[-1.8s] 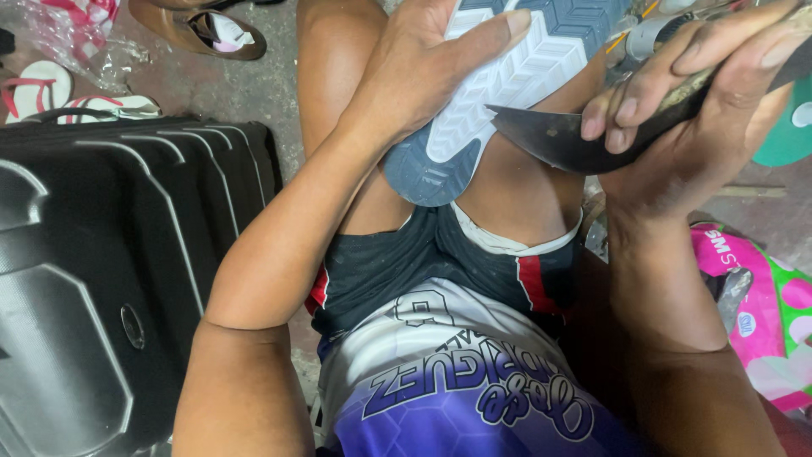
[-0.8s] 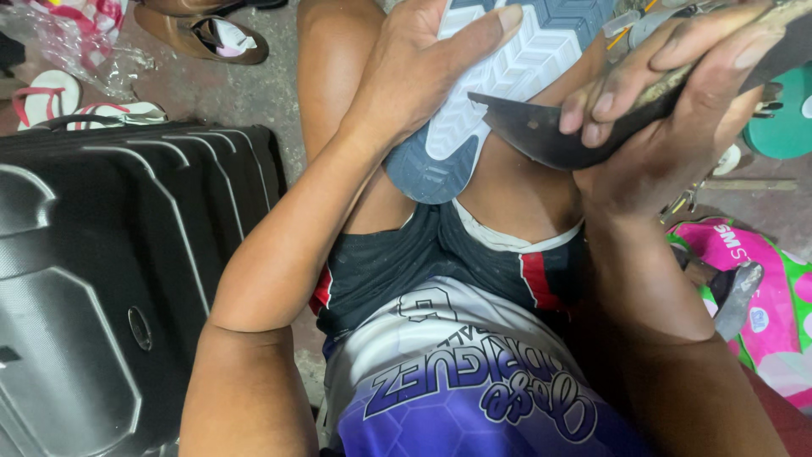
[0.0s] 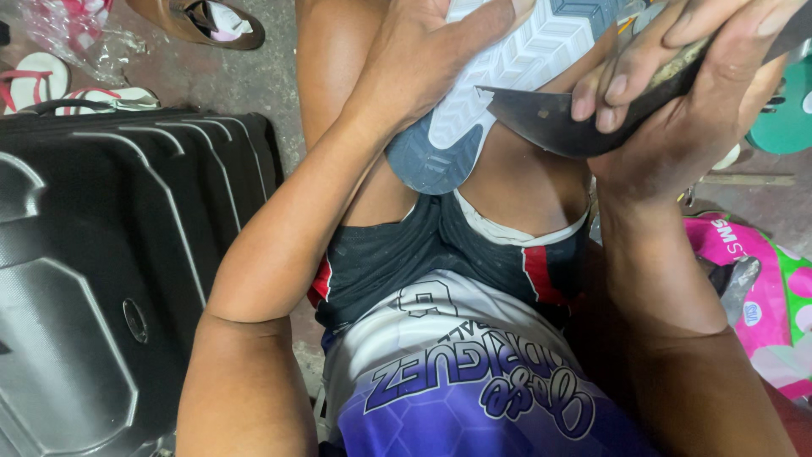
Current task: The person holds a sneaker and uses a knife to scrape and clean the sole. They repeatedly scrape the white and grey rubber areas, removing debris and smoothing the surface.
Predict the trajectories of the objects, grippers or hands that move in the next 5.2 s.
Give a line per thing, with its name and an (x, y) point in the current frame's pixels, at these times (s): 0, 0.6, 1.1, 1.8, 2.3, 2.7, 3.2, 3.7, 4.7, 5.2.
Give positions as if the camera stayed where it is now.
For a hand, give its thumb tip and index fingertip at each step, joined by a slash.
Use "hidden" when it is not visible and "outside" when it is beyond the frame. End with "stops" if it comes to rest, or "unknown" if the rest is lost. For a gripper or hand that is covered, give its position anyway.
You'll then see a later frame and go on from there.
white and grey sneaker: (513, 61) (515, 60) (518, 58) (528, 53) (526, 53) (523, 54) (528, 58) (447, 39) (422, 4) (428, 9)
curved dark knife: (637, 112) (638, 108) (632, 104) (625, 102) (626, 102) (622, 105) (630, 112) (689, 164) (540, 117) (539, 131)
left hand: (516, 7)/(511, 5) (517, 9)/(514, 3) (528, 10)/(522, 14) (526, 16)/(517, 25) (521, 14)/(507, 22) (527, 23)/(515, 10) (524, 17)/(511, 22) outside (451, 41)/outside (457, 54)/outside
right hand: (730, 59)/(681, 40) (723, 52)/(684, 27) (708, 57)/(679, 28) (703, 49)/(685, 14) (697, 47)/(684, 11) (683, 50)/(677, 9) (689, 49)/(687, 4) (654, 148)/(694, 62) (460, 151)/(508, 78) (462, 164)/(505, 99)

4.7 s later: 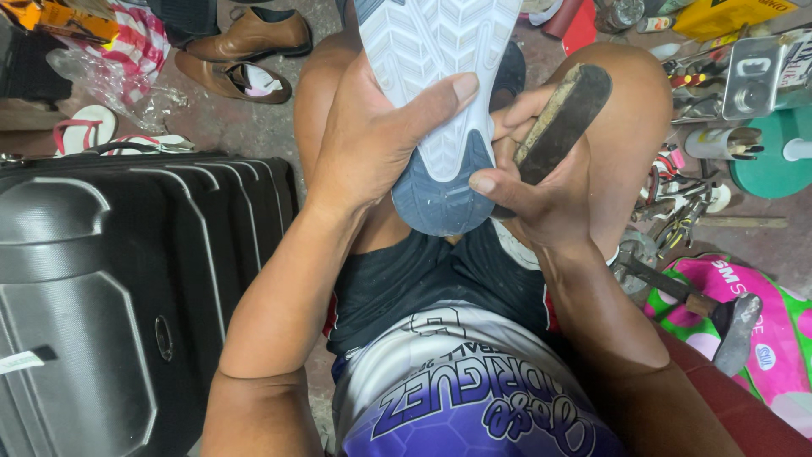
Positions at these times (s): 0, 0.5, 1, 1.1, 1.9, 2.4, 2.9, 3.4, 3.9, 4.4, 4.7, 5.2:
white and grey sneaker: (441, 63) (447, 67) (455, 78) (454, 75) (462, 86) (474, 88) (460, 83) (474, 98) (464, 88) (558, 84) (579, 81) (546, 90)
curved dark knife: (539, 152) (539, 164) (496, 188) (493, 191) (481, 213) (484, 201) (613, 292) (577, 279) (633, 221) (530, 183) (527, 184) (514, 193)
left hand: (465, 90)/(466, 45) (470, 100)/(470, 49) (453, 113)/(475, 57) (448, 116)/(477, 61) (429, 126)/(466, 59) (456, 132)/(473, 58) (466, 116)/(460, 28) (463, 76)/(476, 66) (418, 60)/(447, 48) (490, 70)/(489, 42) (504, 153)/(517, 107) (482, 148)/(470, 129)
right hand: (471, 179)/(512, 121) (473, 191)/(509, 138) (424, 216)/(480, 161) (416, 223)/(472, 167) (399, 228)/(463, 187) (431, 213)/(471, 174) (704, 361)/(627, 288) (608, 321)/(573, 270) (789, 177)/(700, 170) (563, 109)/(553, 82) (569, 96)/(542, 104) (557, 100)/(528, 97)

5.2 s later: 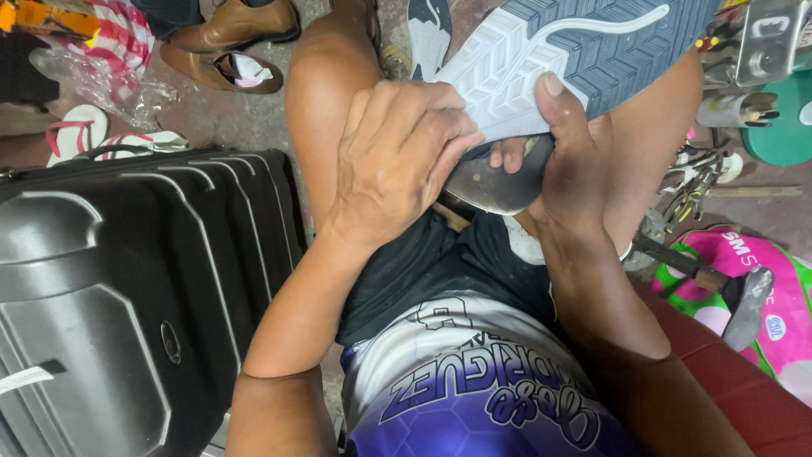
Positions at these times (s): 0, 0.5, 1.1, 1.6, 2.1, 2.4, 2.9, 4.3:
white and grey sneaker: (539, 74) (519, 75) (525, 68) (558, 64) (566, 73) (562, 70) (547, 68) (567, 83)
curved dark knife: (510, 184) (505, 193) (653, 213) (633, 158) (635, 176) (633, 157) (635, 163) (634, 209)
left hand: (474, 140)/(459, 122) (443, 147)/(433, 133) (456, 136)/(445, 120) (486, 130)/(476, 118) (485, 138)/(478, 125) (464, 137)/(459, 98) (523, 140)/(476, 112) (479, 138)/(477, 121)
right hand: (552, 83)/(522, 80) (541, 91)/(509, 100) (795, 201)/(712, 168) (742, 163)/(671, 130) (760, 185)/(671, 149) (762, 148)/(671, 139) (753, 134)/(671, 138) (778, 211)/(674, 185)

